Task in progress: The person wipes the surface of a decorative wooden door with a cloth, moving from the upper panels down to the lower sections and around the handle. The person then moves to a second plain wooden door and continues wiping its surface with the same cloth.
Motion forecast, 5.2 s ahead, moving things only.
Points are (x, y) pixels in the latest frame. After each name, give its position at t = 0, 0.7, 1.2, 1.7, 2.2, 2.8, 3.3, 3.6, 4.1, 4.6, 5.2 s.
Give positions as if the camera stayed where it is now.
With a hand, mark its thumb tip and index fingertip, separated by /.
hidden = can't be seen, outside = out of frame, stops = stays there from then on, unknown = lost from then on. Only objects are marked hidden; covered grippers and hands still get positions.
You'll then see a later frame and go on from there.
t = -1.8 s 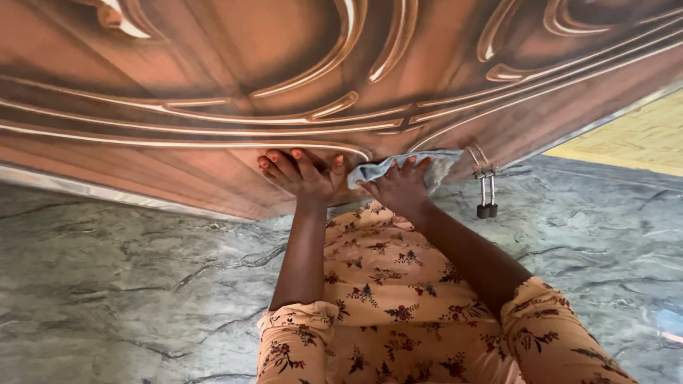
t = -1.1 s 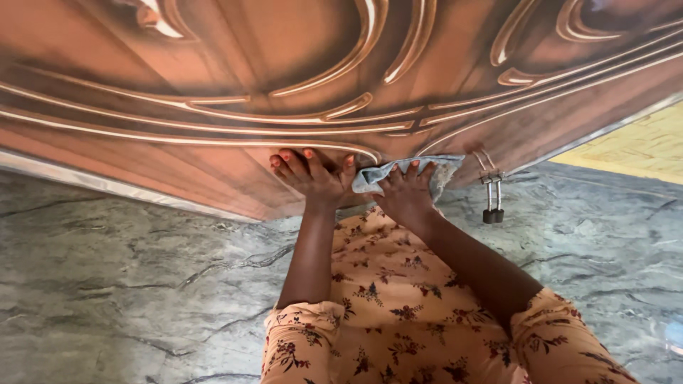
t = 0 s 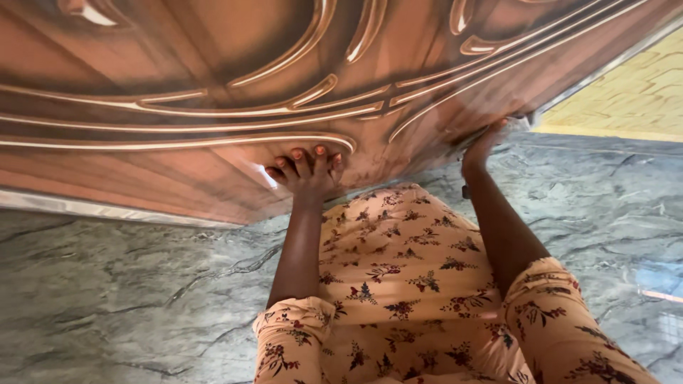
light blue cloth: (499, 128) (368, 174) (345, 144) (171, 155) (233, 228) (132, 161) (215, 205) (235, 195) (391, 72) (508, 79) (451, 89)
left hand: (339, 158)/(320, 145) (336, 159)/(320, 143) (238, 186)/(199, 171) (93, 285)/(57, 274) (63, 298)/(61, 252) (55, 308)/(46, 250) (48, 306)/(40, 251) (59, 287)/(57, 236) (276, 155)/(221, 154) (266, 161)/(213, 161) (264, 161)/(208, 159)
right hand: (504, 123)/(504, 122) (389, 140)/(353, 142) (322, 169)/(343, 126) (151, 215)/(121, 183) (216, 254)/(186, 239) (117, 201)/(60, 190) (180, 221)/(158, 210) (213, 208)/(186, 200) (365, 92)/(421, 52) (479, 94)/(559, 69) (385, 119)/(443, 74)

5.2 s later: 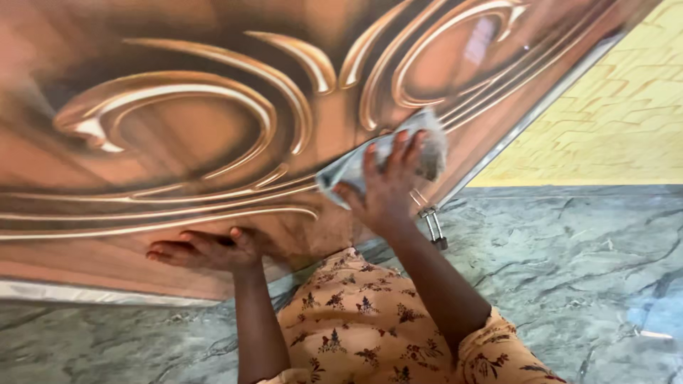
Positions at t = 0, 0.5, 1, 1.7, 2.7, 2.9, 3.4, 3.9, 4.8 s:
light blue cloth: (384, 160) (462, 136) (499, 142) (510, 124) (367, 183) (370, 180) (476, 151) (472, 160) (359, 221)
left hand: (234, 231)/(181, 233) (298, 211)/(262, 205) (299, 210)/(263, 208) (301, 209)/(266, 206) (302, 221)/(272, 204) (302, 219)/(274, 204) (303, 218)/(272, 205) (304, 218)/(275, 206) (298, 217)/(275, 207)
right hand: (337, 186)/(374, 149) (411, 154)/(475, 116) (485, 140)/(501, 136) (477, 127)/(538, 103) (325, 214)/(326, 191) (335, 209)/(345, 184) (460, 157)/(502, 139) (449, 165)/(477, 152) (350, 247)/(337, 227)

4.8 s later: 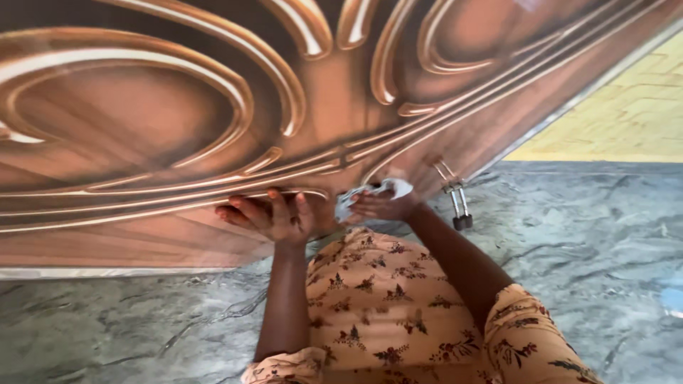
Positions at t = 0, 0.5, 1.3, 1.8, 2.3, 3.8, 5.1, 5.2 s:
light blue cloth: (372, 196) (491, 153) (423, 163) (366, 146) (486, 34) hidden hidden hidden
right hand: (362, 223)/(348, 202) (458, 168)/(497, 134) (393, 179)/(420, 156) (337, 170)/(346, 144) (430, 70)/(494, 9) unknown

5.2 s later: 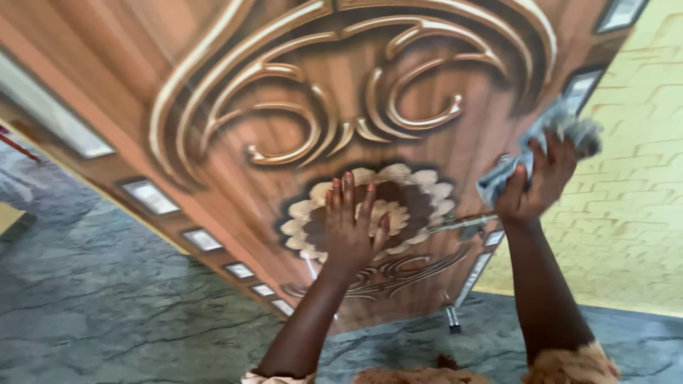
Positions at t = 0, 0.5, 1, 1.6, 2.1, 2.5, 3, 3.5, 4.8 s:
light blue cloth: (539, 149) outside (564, 90) (546, 124) (602, 4) (573, 64) (549, 122) (540, 129) (530, 142)
left hand: (387, 213)/(371, 182) (447, 127)/(436, 96) (439, 115)/(418, 87) (439, 115)/(418, 89) (436, 114)/(419, 91) (436, 113)/(419, 90) (434, 109)/(419, 87) stops
right hand: (521, 162)/(532, 138) (587, 28)/outside (519, 107)/(568, 71) (502, 141)/(548, 103) (546, 24)/outside (528, 75)/(593, 30) (505, 123)/(559, 90) (502, 137)/(536, 104) (494, 148)/(540, 113)

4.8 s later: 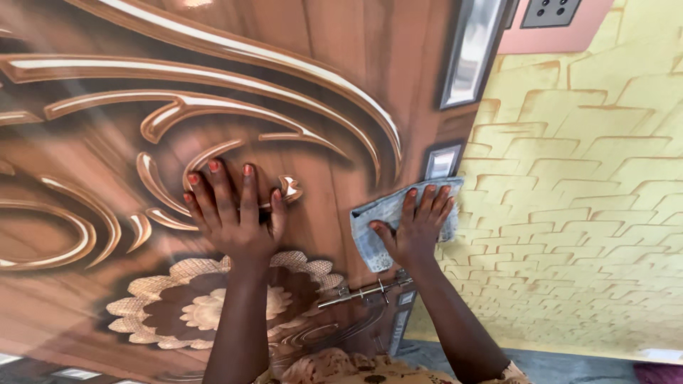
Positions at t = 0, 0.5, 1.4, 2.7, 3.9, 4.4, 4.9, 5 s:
light blue cloth: (408, 220) (402, 166) (385, 159) (133, 179) outside outside outside outside
left hand: (273, 189)/(250, 165) (379, 232)/(372, 193) (422, 162)/(421, 122) (197, 183)/(144, 134) outside (33, 322)/outside (10, 310)/outside outside
right hand: (372, 223)/(414, 188) (362, 175)/(410, 136) (430, 152)/(432, 129) (205, 208)/(215, 144) (82, 222)/(81, 182) (87, 215)/(94, 176) (64, 218)/(62, 180) (64, 218)/(63, 180)

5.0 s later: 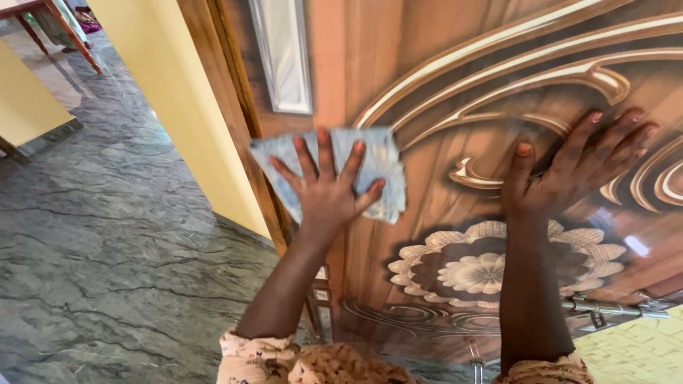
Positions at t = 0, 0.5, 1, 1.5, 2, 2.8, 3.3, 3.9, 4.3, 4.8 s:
light blue cloth: (333, 174) (407, 88) (435, 201) (437, 209) (531, 145) (515, 145) (513, 144) (526, 140) (538, 141) outside
left hand: (384, 183)/(360, 143) (480, 123)/(450, 55) (486, 217)/(486, 182) (482, 221)/(478, 185) (598, 159)/(577, 105) (580, 167)/(558, 100) (575, 166)/(558, 100) (585, 161)/(569, 95) (590, 157)/(583, 94) outside
right hand: (528, 147)/(595, 115) (535, 158)/(593, 114) (535, 157)/(590, 116) (522, 162)/(565, 123) (577, 179)/(586, 149) (570, 184)/(578, 150) (568, 184)/(578, 147) (578, 180)/(589, 147) (581, 183)/(598, 145) outside

